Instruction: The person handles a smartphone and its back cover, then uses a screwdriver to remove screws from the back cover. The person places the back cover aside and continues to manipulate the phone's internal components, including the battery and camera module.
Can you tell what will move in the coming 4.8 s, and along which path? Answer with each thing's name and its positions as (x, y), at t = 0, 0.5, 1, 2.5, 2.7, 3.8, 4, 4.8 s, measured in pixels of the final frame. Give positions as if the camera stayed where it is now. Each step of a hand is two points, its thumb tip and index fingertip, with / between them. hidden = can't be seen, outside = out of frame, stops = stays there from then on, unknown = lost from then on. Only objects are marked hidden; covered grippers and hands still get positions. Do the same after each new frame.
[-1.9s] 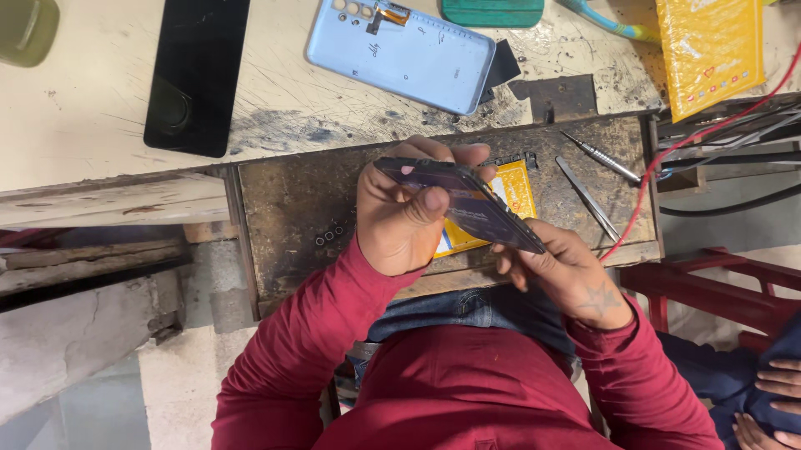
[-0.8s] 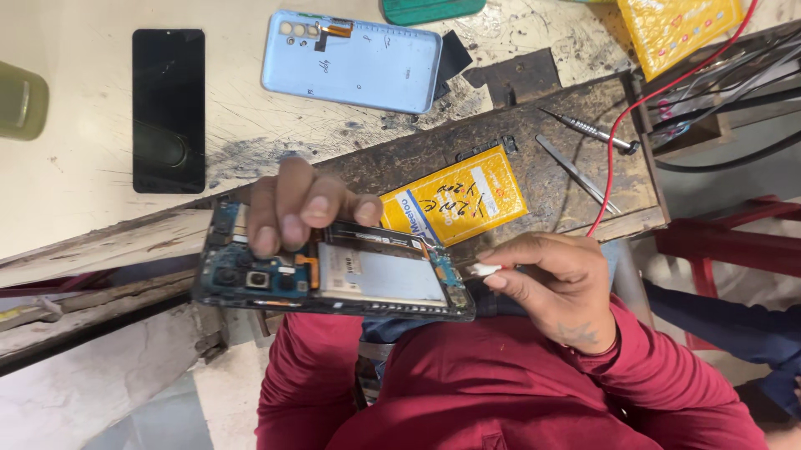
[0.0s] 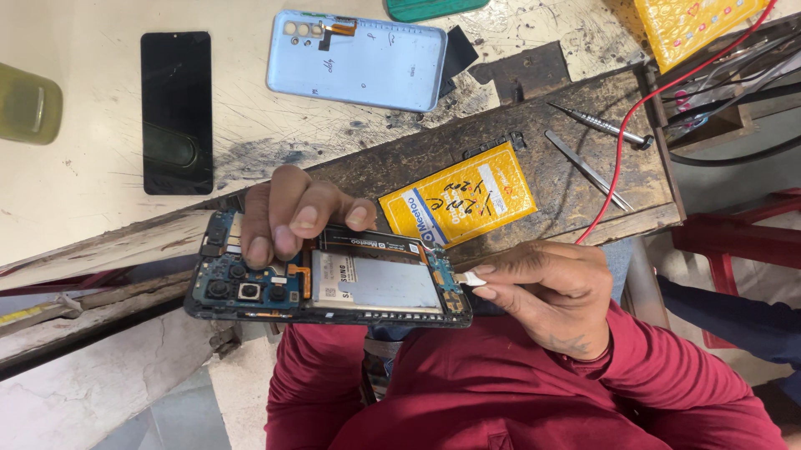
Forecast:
smartphone with printed Meetoo screen film: (329, 274) (337, 274) (391, 222) (443, 187) stops
left hand: (263, 264)/(255, 263) (280, 284)/(267, 269) (365, 222)/(364, 209) (417, 175)/(415, 154) stops
right hand: (484, 287)/(486, 271) (479, 290)/(482, 274) (495, 268)/(498, 217) (497, 222)/(497, 206) (496, 222)/(495, 208) stops

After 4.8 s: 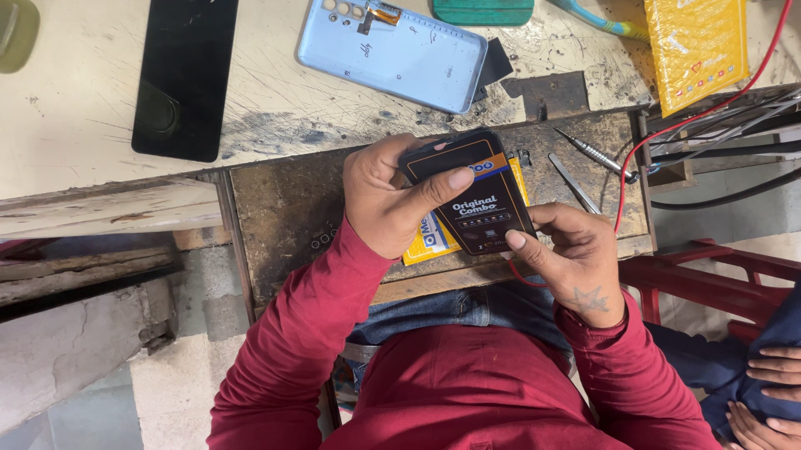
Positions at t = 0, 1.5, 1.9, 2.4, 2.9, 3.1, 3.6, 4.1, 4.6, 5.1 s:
smartphone with printed Meetoo screen film: (471, 194) (470, 195) (476, 213) (498, 289) (492, 289) (492, 289) (488, 283) (485, 213) (508, 188) (587, 115)
left hand: (464, 176)/(459, 157) (465, 177)/(460, 156) (465, 204)/(451, 194) (469, 282)/(455, 285) (472, 292)/(463, 285) (473, 292)/(463, 285) (476, 295)/(471, 274) (469, 203)/(463, 180) (507, 169)/(487, 132) (581, 59)/(557, 42)
right hand: (512, 239)/(510, 223) (511, 240)/(511, 223) (510, 259)/(523, 223) (499, 322)/(521, 280) (497, 325)/(507, 281) (497, 323)/(505, 282) (505, 308)/(506, 275) (511, 261)/(516, 230) (532, 243)/(527, 235) (599, 183)/(585, 164)

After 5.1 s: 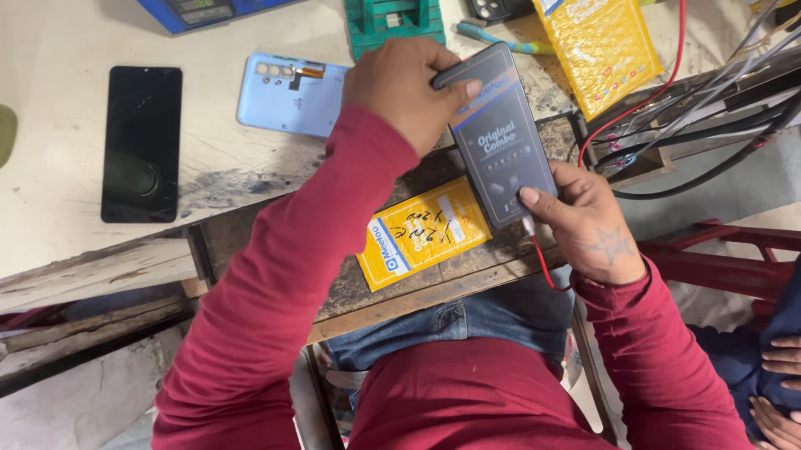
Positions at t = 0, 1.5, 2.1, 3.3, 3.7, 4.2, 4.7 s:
smartphone with printed Meetoo screen film: (497, 135) (497, 97) stops
light blue phone back cover: (307, 98) (307, 98) (307, 98) (93, 116) (85, 56) (80, 31) (61, 26)
small orange flex cable component: (310, 71) (310, 71) (310, 71) (59, 120) (54, 73) (45, 48) (44, 46)
left hand: (477, 88)/(457, 76) (434, 95)/(416, 50) (306, 171)/(260, 62) (123, 166)/(9, 128) (131, 104)/(2, 70) (120, 86)/outside (181, 109)/(133, 55)
right hand: (525, 194)/(512, 178) (539, 139)/(513, 140) (615, 174)/(608, 136) (619, 195)/(623, 158) (604, 200)/(608, 160) (597, 210)/(600, 168) (497, 290)/(495, 269)

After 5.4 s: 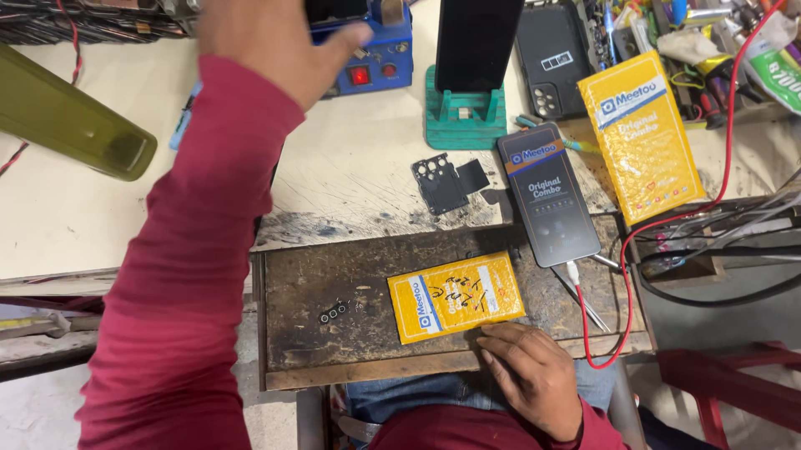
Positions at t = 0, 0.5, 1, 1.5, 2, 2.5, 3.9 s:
glossy dark blue phone: (338, 10) (378, 147) (414, 273) (436, 342) (435, 323) stops
left hand: (354, 38)/(309, 3) outside (334, 286)/(357, 273) (395, 324)/(466, 339) (394, 319)/(455, 313) (392, 322)/(448, 303) (388, 330)/(455, 322)
right hand: (487, 355)/(485, 339) (488, 357)/(486, 340) (492, 322)/(496, 275) (484, 330)/(482, 294) (472, 351)/(482, 301) (480, 361)/(478, 308) (523, 368)/(504, 283)

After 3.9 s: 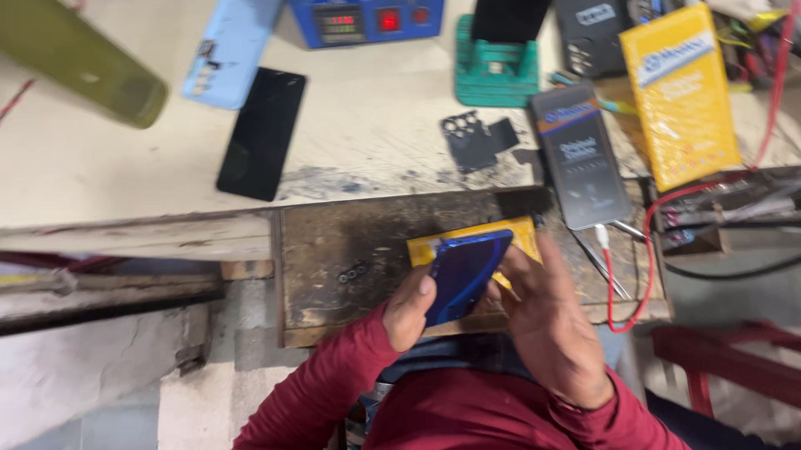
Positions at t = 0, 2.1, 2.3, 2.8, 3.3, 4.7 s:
light blue phone back cover: (233, 44) (233, 44) (233, 44) (207, 38) (361, 206) (452, 265)
small orange flex cable component: (205, 51) (205, 51) (205, 51) (266, 113) (333, 182) hidden
right hand: (564, 314)/(542, 236) (525, 335)/(511, 302) (510, 339)/(498, 308) (502, 340)/(491, 310) (510, 281)/(494, 235) (496, 273)/(508, 223)

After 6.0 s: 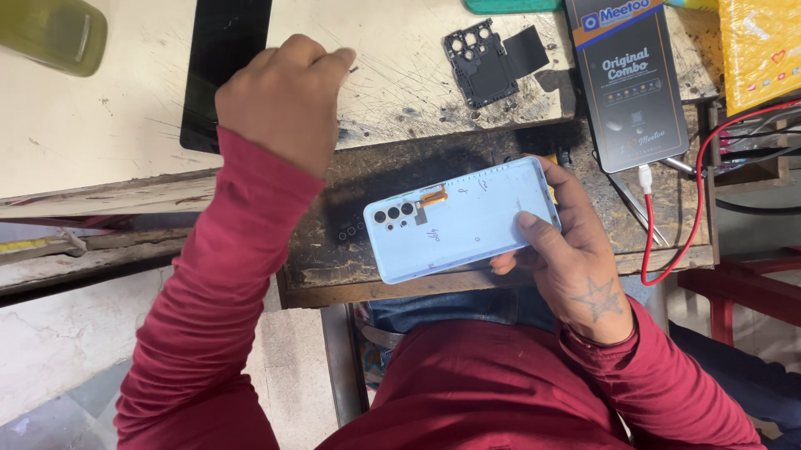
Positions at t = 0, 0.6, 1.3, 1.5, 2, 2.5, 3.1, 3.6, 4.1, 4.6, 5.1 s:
smartphone with printed Meetoo screen film: (626, 75) (626, 75) (626, 75) (626, 75) (626, 75) (626, 75) (626, 75) (625, 74) (633, 94) (596, 133) (573, 214)
light blue phone back cover: (462, 220) (458, 219) (385, 64) (356, 8) outside stops
red charging cable with white plug: (700, 156) (700, 156) (700, 156) (700, 156) (700, 156) (700, 156) (700, 156) (700, 156) (716, 155) (733, 161) (747, 171)
small orange flex cable component: (433, 196) (429, 196) (339, 239) (334, 243) (370, 240) (485, 224) hidden hidden hidden hidden hidden
left hand: (336, 74)/(344, 69) (420, 218)/(412, 208) (345, 254)/(319, 240) (339, 255)/(316, 244) (368, 252)/(351, 239) (449, 247)/(460, 231) (540, 215)/(528, 189) (620, 135)/(618, 145) (632, 168)/(624, 174) (607, 210)/(612, 201) (563, 276)/(564, 240)
right hand: (526, 220)/(529, 164) (521, 219)/(528, 163) (449, 80)/(462, 21) (407, 7)/outside (402, 22)/outside (539, 214)/(506, 198) (541, 237)/(544, 226) (650, 226)/(673, 213) (645, 204)/(672, 198) (631, 236)/(652, 225) (593, 251)/(598, 225)

